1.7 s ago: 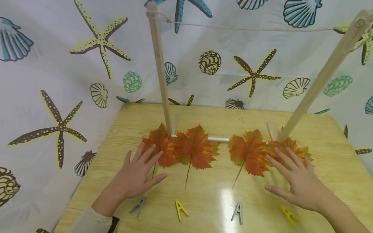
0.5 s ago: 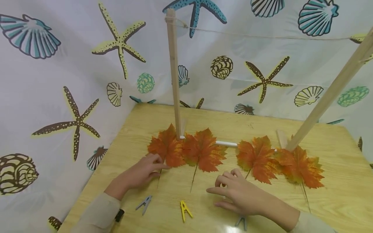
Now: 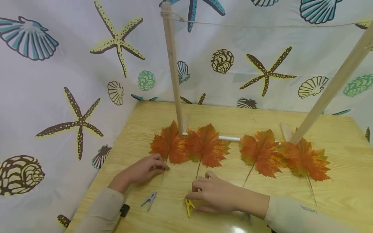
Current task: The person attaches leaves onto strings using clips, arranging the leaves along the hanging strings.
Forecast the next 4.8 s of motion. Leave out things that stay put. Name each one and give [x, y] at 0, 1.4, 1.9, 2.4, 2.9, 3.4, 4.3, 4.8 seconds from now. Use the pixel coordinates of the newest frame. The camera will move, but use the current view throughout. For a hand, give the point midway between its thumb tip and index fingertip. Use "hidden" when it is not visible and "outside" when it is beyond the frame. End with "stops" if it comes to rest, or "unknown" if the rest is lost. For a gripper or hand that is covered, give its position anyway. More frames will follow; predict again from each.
orange maple leaf: [171, 144] [170, 147] [170, 147] [170, 147] [167, 150] [163, 155] [156, 155] [160, 167]
gray clothespin: [150, 201] hidden hidden hidden hidden hidden [191, 191] [194, 178]
left hand: [159, 165] [159, 166] [160, 166] [158, 166] [158, 166] [159, 168] [164, 165] [165, 143]
right hand: [180, 197] [140, 194] [141, 199] [145, 198] [153, 200] [167, 196] [176, 186] [178, 172]

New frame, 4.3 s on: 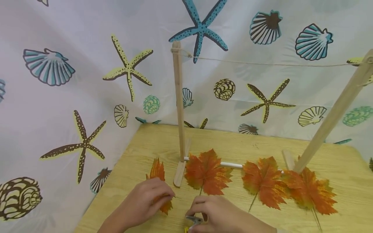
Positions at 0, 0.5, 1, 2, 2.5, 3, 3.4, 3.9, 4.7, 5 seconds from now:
orange maple leaf: [158, 178] [162, 192] [178, 185] [195, 162] [195, 147] [194, 132] [197, 123] [195, 116] [196, 110] [196, 109]
gray clothespin: [194, 220] [197, 204] [199, 186] [209, 136] [209, 110] [206, 94] [204, 82] [203, 64] [196, 44] [198, 48]
left hand: [166, 189] [168, 166] [174, 153] [186, 131] [187, 119] [186, 103] [187, 93] [187, 87] [187, 81] [187, 79]
right hand: [178, 213] [181, 198] [186, 180] [195, 136] [196, 113] [193, 97] [190, 86] [191, 68] [185, 45] [187, 49]

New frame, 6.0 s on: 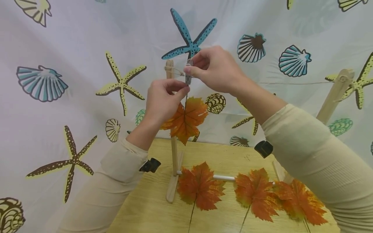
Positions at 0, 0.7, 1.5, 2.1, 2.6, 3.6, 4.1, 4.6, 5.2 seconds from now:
orange maple leaf: [186, 118] [186, 124] [188, 126] [183, 127] stops
gray clothespin: [188, 72] [188, 81] stops
left hand: [179, 91] [179, 100] [175, 106] [179, 119] [182, 127] [184, 144] [184, 154] [184, 164] [180, 170]
right hand: [179, 75] [180, 82] [187, 87] [191, 98] [190, 113] [194, 140] [193, 154] [192, 168] [186, 187]

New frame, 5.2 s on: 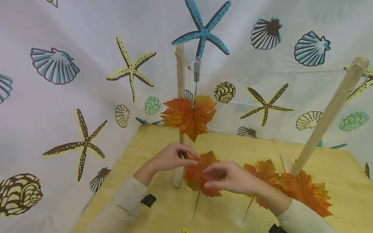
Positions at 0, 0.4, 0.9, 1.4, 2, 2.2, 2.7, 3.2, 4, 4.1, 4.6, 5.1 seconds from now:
orange maple leaf: [201, 173] [201, 173] [201, 173] [201, 173] [201, 173] [201, 173] [201, 173] [201, 173] [208, 170] [208, 169] [209, 169] [211, 168]
yellow clothespin: [185, 230] [185, 230] [185, 230] [185, 230] [185, 230] [185, 230] hidden hidden hidden hidden [195, 230] [198, 211]
left hand: [187, 158] [188, 165] [190, 173] [189, 181] [189, 187] [190, 188] [190, 192] [190, 194] [192, 192] [193, 192] [194, 188] [193, 184]
right hand: [192, 174] [190, 185] [190, 201] [189, 213] [184, 223] [181, 224] [178, 222] [180, 227] [183, 226] [184, 228] [183, 219] [187, 203]

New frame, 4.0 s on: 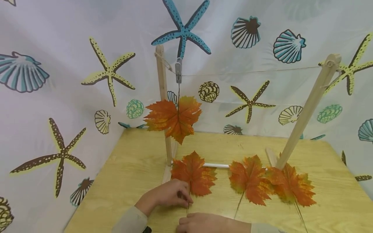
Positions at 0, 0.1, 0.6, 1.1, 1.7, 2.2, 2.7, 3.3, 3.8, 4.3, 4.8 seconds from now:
orange maple leaf: [194, 173] [193, 173] [195, 173] [196, 172] [194, 172] [192, 173] [196, 176] [204, 173] [213, 172] [214, 158] [209, 145]
yellow clothespin: hidden hidden outside [187, 215] [192, 206] [199, 186] [207, 171] [219, 151] [220, 142] [221, 126] [218, 107]
left hand: [181, 195] [182, 195] [182, 190] [182, 187] [181, 184] [184, 178] [188, 173] [197, 159] [198, 142] [200, 129] [199, 115]
right hand: [173, 231] outside [172, 224] [176, 207] [181, 199] [186, 182] [194, 168] [205, 148] [207, 139] [207, 124] [205, 104]

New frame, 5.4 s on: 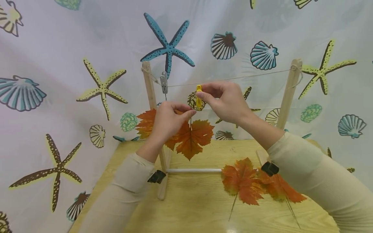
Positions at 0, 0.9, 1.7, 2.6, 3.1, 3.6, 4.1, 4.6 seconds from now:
orange maple leaf: [192, 137] [189, 129] [188, 126] [191, 124] [194, 132] stops
yellow clothespin: [199, 97] [189, 72] [190, 80] [191, 88] stops
left hand: [184, 112] [183, 103] [183, 98] [182, 103] [182, 105] [184, 110] [183, 117] [186, 121]
right hand: [187, 96] [178, 73] [179, 81] [180, 89] [183, 85] [192, 89] [193, 107] [196, 117]

